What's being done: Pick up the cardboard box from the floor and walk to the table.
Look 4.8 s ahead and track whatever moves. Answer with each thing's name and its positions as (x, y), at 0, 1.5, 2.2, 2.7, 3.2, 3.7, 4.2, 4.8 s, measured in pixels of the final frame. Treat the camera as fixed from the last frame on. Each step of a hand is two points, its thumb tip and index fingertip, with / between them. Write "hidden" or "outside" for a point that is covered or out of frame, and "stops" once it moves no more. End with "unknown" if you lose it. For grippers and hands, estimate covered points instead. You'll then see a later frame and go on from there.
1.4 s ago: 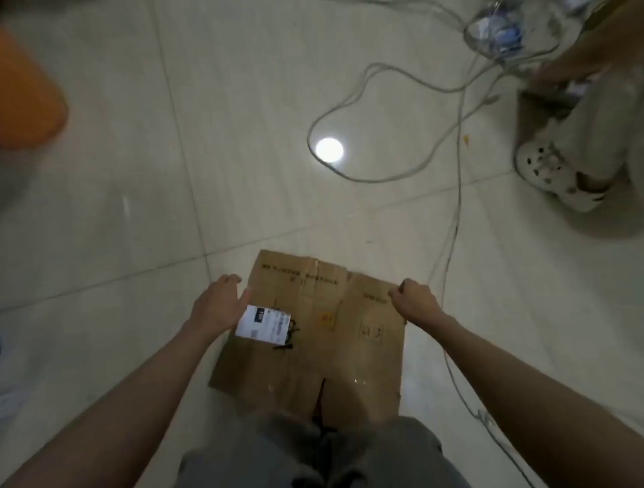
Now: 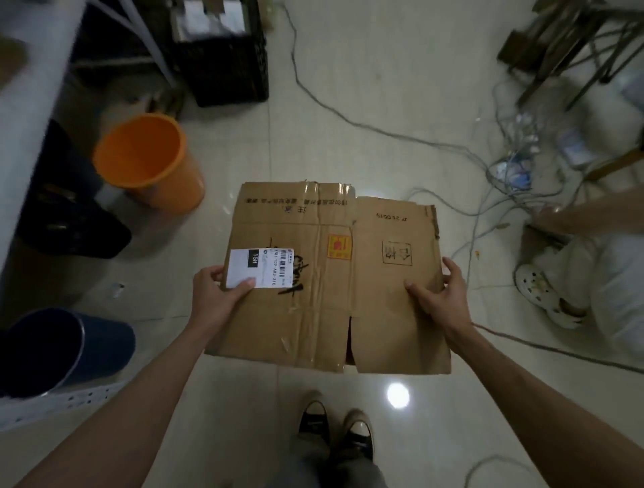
brown cardboard box with orange sticker: (332, 279) hidden outside outside outside outside outside outside

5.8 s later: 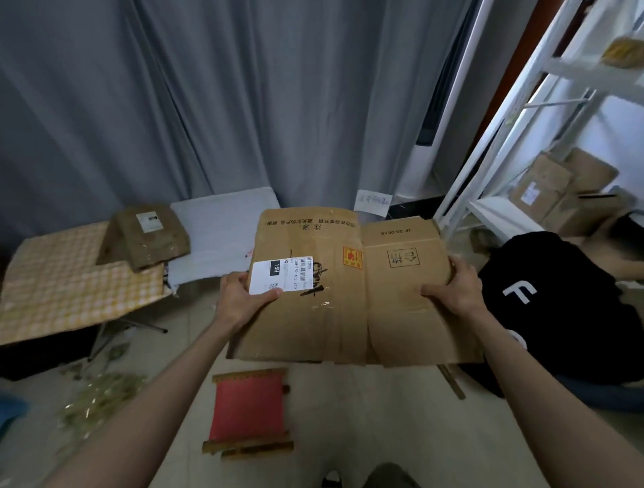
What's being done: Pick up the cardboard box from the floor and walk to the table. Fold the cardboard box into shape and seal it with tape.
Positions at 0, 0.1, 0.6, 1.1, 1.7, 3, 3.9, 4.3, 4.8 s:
brown cardboard box with orange sticker: (352, 288) (344, 269) (332, 218) (311, 197) (273, 212) (235, 230) (224, 238) stops
left hand: (280, 289)/(254, 281) (277, 272)/(251, 266) (280, 223)/(253, 221) (262, 202)/(238, 201) (234, 213)/(227, 210) (200, 235)/(192, 233) (189, 242)/(185, 246) (213, 261)/(209, 247) (203, 246)/(202, 244)
right hand: (416, 290)/(446, 259) (406, 268)/(431, 239) (375, 212)/(391, 193) (348, 194)/(363, 179) (303, 212)/(326, 202) (261, 222)/(277, 210) (248, 226)/(260, 219) (258, 233)/(264, 227) (255, 250)/(257, 256)

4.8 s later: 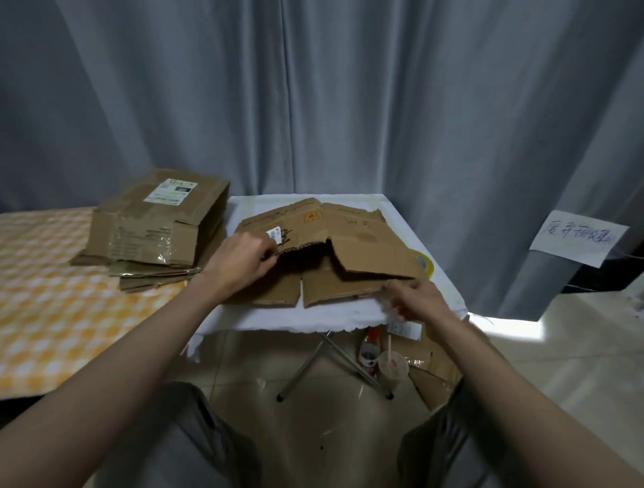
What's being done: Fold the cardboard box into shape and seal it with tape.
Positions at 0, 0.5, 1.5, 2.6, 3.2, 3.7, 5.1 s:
brown cardboard box with orange sticker: (322, 252) (314, 183) (304, 210) (295, 210) (295, 214) (294, 217) (285, 214)
left hand: (277, 254)/(275, 251) (257, 153)/(250, 164) (220, 158)/(206, 158) (275, 167)/(241, 107) (279, 180)/(266, 158) (284, 180)/(259, 159) (288, 164)/(270, 160)
right hand: (389, 283)/(391, 300) (384, 188)/(389, 185) (382, 166)/(387, 166) (326, 178)/(358, 170) (328, 180)/(364, 158) (315, 141)/(307, 145) (307, 177)/(310, 180)

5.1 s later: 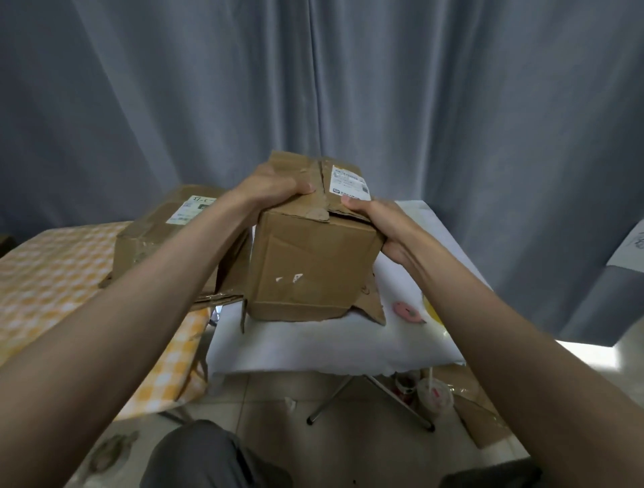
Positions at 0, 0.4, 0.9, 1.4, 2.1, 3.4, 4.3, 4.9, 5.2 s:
brown cardboard box with orange sticker: (314, 241) (319, 252) (328, 265) (324, 263) (321, 263) (324, 265) (314, 261) (316, 263) (323, 266)
yellowish roll of packing tape: (434, 310) (434, 310) (434, 310) (434, 310) (434, 310) (407, 210) (309, 175) (313, 163) (316, 141)
left hand: (317, 185)/(297, 178) (325, 201)/(301, 190) (318, 230)/(297, 219) (345, 270)/(331, 214) (341, 281)/(329, 217) (343, 247)/(330, 215) (322, 180)/(324, 154) (333, 175)/(333, 174) (316, 145)/(321, 151)
right hand: (339, 199)/(342, 200) (347, 217)/(348, 216) (341, 236)/(345, 223) (340, 236)/(350, 208) (353, 247)/(353, 253) (410, 237)/(412, 224) (351, 224)/(351, 210) (350, 223)/(350, 208) (350, 195)/(350, 186)

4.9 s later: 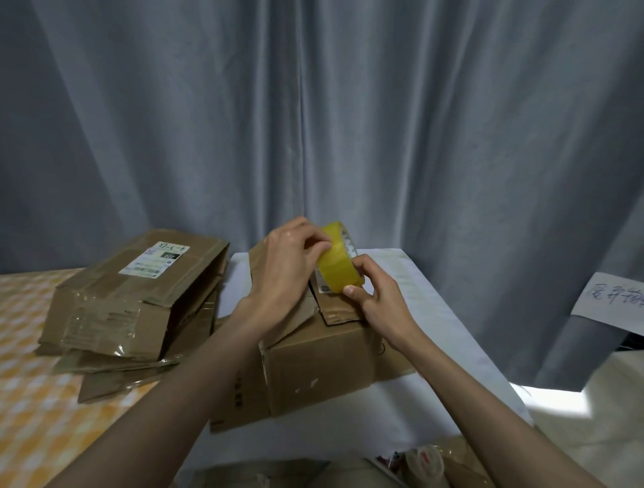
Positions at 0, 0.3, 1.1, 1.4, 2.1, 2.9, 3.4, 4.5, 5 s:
yellowish roll of packing tape: (338, 258) (341, 243) (315, 244) (312, 256) (310, 250) (327, 263) (335, 251) (315, 262) (317, 260)
left hand: (329, 239)/(329, 238) (311, 207)/(316, 215) (281, 230)/(294, 239) (279, 236)/(290, 238) (282, 231)/(288, 237) (281, 226)/(281, 231) (278, 219)/(280, 224) (270, 239)/(275, 240) (283, 253)/(286, 243)
right hand: (344, 287)/(344, 271) (346, 259)/(345, 250) (301, 236)/(323, 240) (297, 237)/(323, 241) (300, 265)/(320, 258) (325, 258)/(333, 256) (344, 237)/(341, 247) (305, 278)/(319, 258) (309, 274)/(319, 252)

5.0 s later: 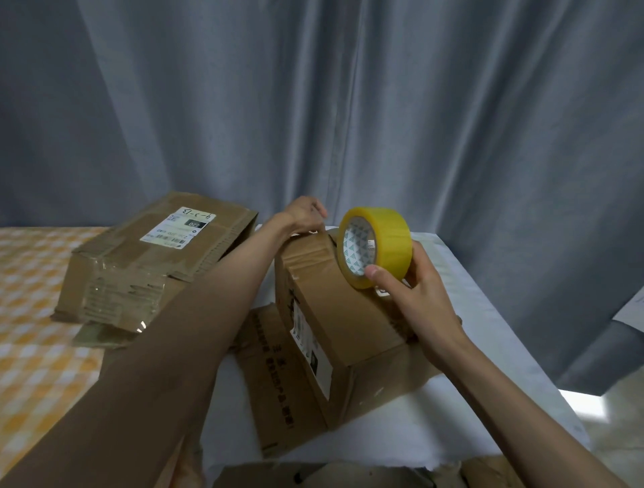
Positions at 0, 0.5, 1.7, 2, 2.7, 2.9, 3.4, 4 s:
brown cardboard box with orange sticker: (347, 327) (346, 329) (352, 327) (353, 329) (352, 324) (352, 323) (363, 327) (358, 294)
yellowish roll of packing tape: (373, 248) (376, 246) (417, 289) (420, 288) (473, 409) (468, 414) (432, 414) (391, 368)
left hand: (321, 232)/(325, 221) (321, 230)/(332, 227) (327, 255)/(347, 238) (348, 281)/(370, 260) (343, 281)/(366, 262) (342, 281)/(366, 261) (392, 306)/(383, 284) (378, 279)/(363, 248)
right hand: (369, 265)/(380, 240) (376, 264)/(383, 243) (441, 249)/(413, 267) (441, 241)/(408, 274) (467, 335)/(460, 375) (459, 346)/(459, 388) (425, 361)/(424, 381) (389, 334)/(381, 351)

